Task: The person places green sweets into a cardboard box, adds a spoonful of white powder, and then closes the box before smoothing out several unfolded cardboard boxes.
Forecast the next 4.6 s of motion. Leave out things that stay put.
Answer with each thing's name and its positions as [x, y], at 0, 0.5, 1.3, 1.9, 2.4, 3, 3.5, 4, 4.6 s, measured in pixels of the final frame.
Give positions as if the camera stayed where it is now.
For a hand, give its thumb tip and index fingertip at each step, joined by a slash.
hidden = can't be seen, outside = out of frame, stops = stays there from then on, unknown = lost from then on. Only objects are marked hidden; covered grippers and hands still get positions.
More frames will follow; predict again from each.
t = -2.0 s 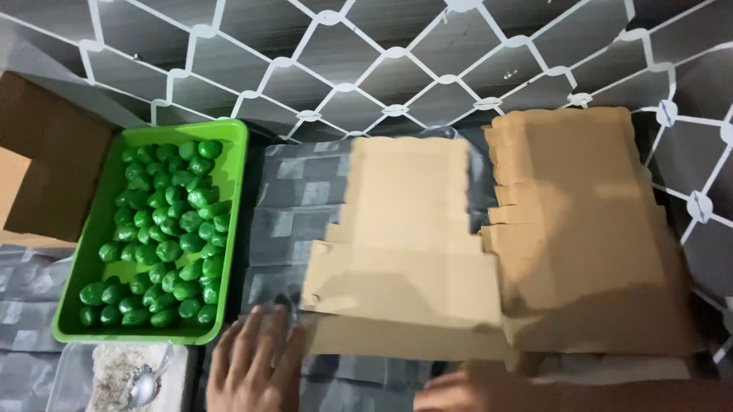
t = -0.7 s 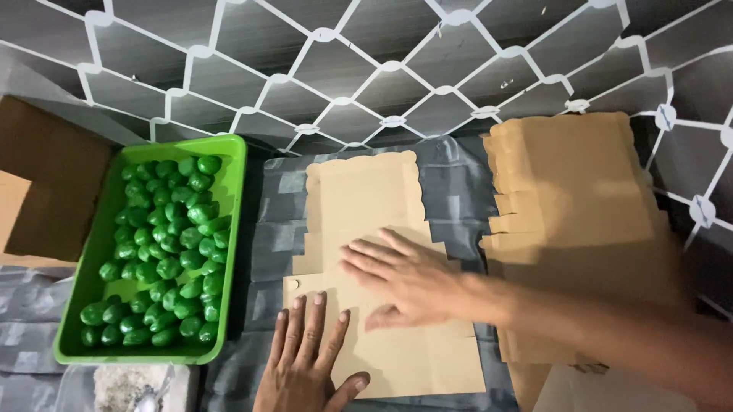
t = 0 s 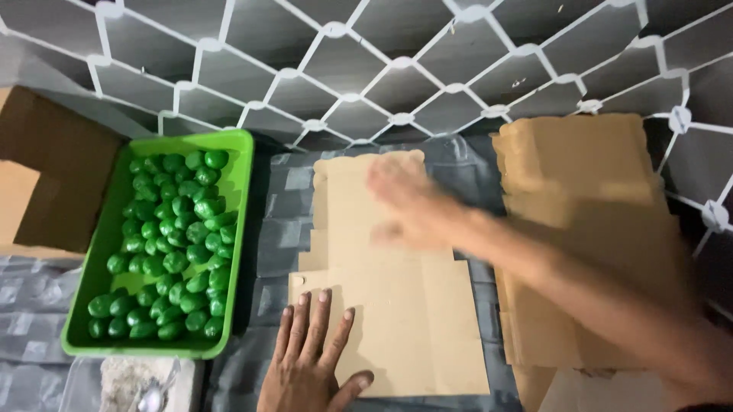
left hand: [371, 378]/[349, 310] [371, 376]/[350, 311] [374, 375]/[352, 308] [364, 363]/[354, 312] [370, 316]/[331, 262] [355, 320]/[324, 273] [375, 328]/[341, 279] [382, 333]/[342, 280] [382, 332]/[342, 281]
right hand: [378, 234]/[369, 180] [340, 272]/[310, 230] [335, 222]/[328, 175] [405, 297]/[394, 237] [421, 298]/[400, 248] [421, 298]/[401, 247] [409, 355]/[377, 297] [386, 285]/[358, 246] [382, 254]/[360, 225]

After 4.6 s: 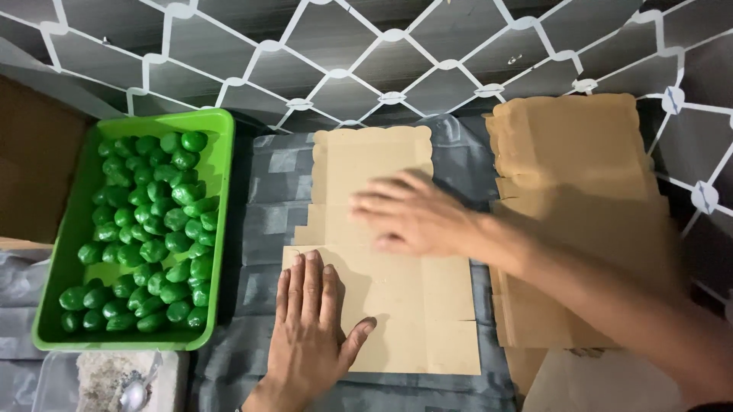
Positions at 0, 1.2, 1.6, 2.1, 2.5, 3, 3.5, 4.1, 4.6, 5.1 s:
flat light-brown cardboard box blank: [376, 251] [378, 248] [381, 251] [379, 250] [379, 250] [376, 253] [376, 250] [384, 267] [380, 243] [386, 234]
left hand: [372, 322]/[330, 270] [380, 331]/[336, 265] [380, 330]/[333, 264] [384, 336]/[331, 265] [363, 391]/[334, 313] [367, 392]/[325, 320] [362, 400]/[336, 325] [363, 352]/[363, 349] [372, 363]/[385, 348] [348, 346]/[357, 308]
right hand: [372, 241]/[347, 212] [351, 243]/[336, 185] [451, 314]/[407, 261] [433, 366]/[383, 335] [439, 365]/[391, 336] [372, 274]/[342, 233] [323, 224]/[303, 182] [396, 377]/[363, 338] [399, 375]/[388, 329] [410, 362]/[399, 324]

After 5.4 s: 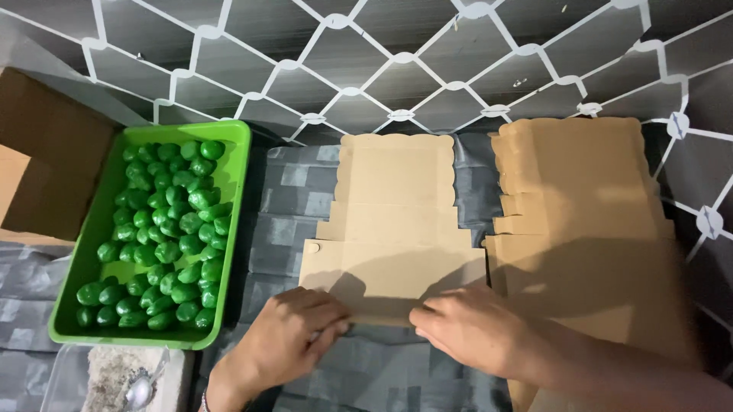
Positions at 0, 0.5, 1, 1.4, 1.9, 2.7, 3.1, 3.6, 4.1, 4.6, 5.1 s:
left hand: [340, 324]/[346, 320] [344, 294]/[328, 277] [368, 301]/[364, 270] [375, 318]/[370, 274] [374, 311]/[364, 275] [348, 318]/[372, 284] [361, 314]/[373, 280] [361, 310]/[368, 277] [394, 315]/[365, 275] [341, 325]/[368, 281] [365, 317]/[363, 275]
right hand: [424, 329]/[432, 326] [422, 302]/[407, 262] [408, 314]/[420, 298] [423, 321]/[426, 300] [431, 308]/[428, 304] [440, 310]/[426, 303] [444, 313]/[425, 305] [427, 315]/[423, 301] [414, 320]/[423, 299] [415, 323]/[423, 299] [429, 315]/[424, 302]

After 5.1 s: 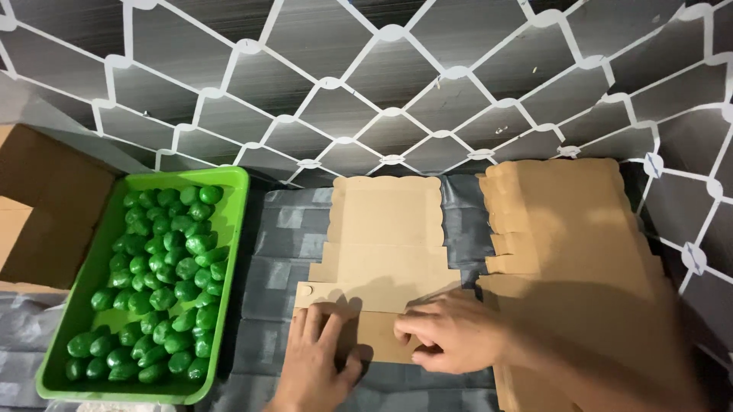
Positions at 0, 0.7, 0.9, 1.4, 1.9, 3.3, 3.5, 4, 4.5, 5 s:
left hand: [358, 354]/[355, 311] [394, 360]/[360, 296] [365, 359]/[356, 299] [333, 360]/[350, 304] [368, 351]/[354, 299] [373, 358]/[361, 297] [395, 355]/[356, 294] [401, 356]/[354, 290] [376, 344]/[349, 295] [386, 352]/[361, 294]
right hand: [421, 352]/[415, 340] [421, 345]/[407, 335] [411, 353]/[408, 332] [408, 354]/[399, 331] [409, 360]/[399, 331] [412, 359]/[399, 335] [406, 358]/[402, 335] [409, 361]/[401, 338] [424, 351]/[403, 342] [417, 347]/[404, 342]

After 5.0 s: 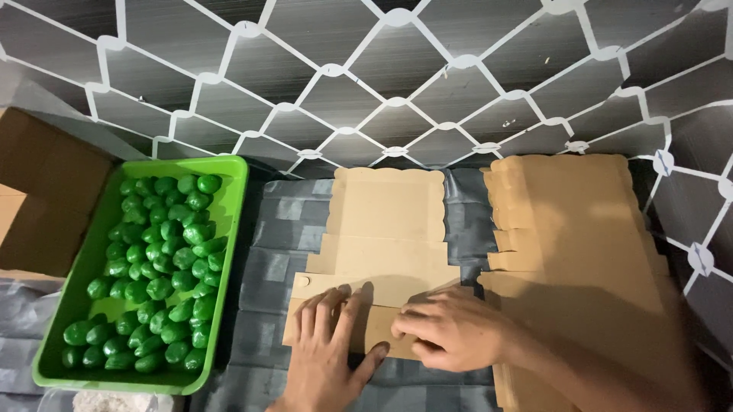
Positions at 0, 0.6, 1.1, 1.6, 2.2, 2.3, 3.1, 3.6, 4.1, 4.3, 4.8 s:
left hand: [387, 345]/[363, 287] [359, 351]/[356, 290] [382, 341]/[357, 284] [356, 344]/[354, 288] [382, 339]/[369, 294] [382, 339]/[371, 294] [371, 330]/[375, 295] [381, 337]/[370, 294] [373, 336]/[369, 294] [361, 332]/[368, 295] [379, 338]/[367, 296]
right hand: [419, 341]/[405, 335] [425, 341]/[398, 328] [409, 346]/[387, 311] [428, 337]/[388, 317] [425, 336]/[387, 310] stops

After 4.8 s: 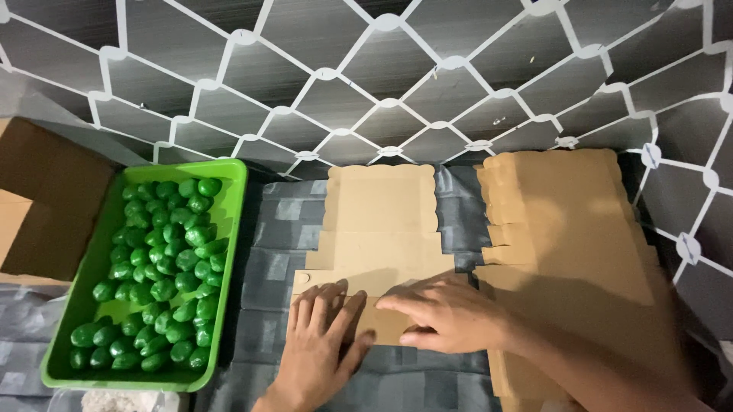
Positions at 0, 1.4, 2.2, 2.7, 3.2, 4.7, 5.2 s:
left hand: [373, 334]/[361, 293] [340, 350]/[358, 293] [334, 347]/[362, 288] [355, 338]/[356, 286] [373, 340]/[372, 287] [377, 333]/[361, 280] [361, 340]/[358, 285]
right hand: [406, 336]/[382, 304] [408, 341]/[380, 305] [411, 340]/[383, 307] [421, 326]/[386, 313] [410, 341]/[385, 312] [405, 335]/[382, 304] [419, 328]/[384, 312]

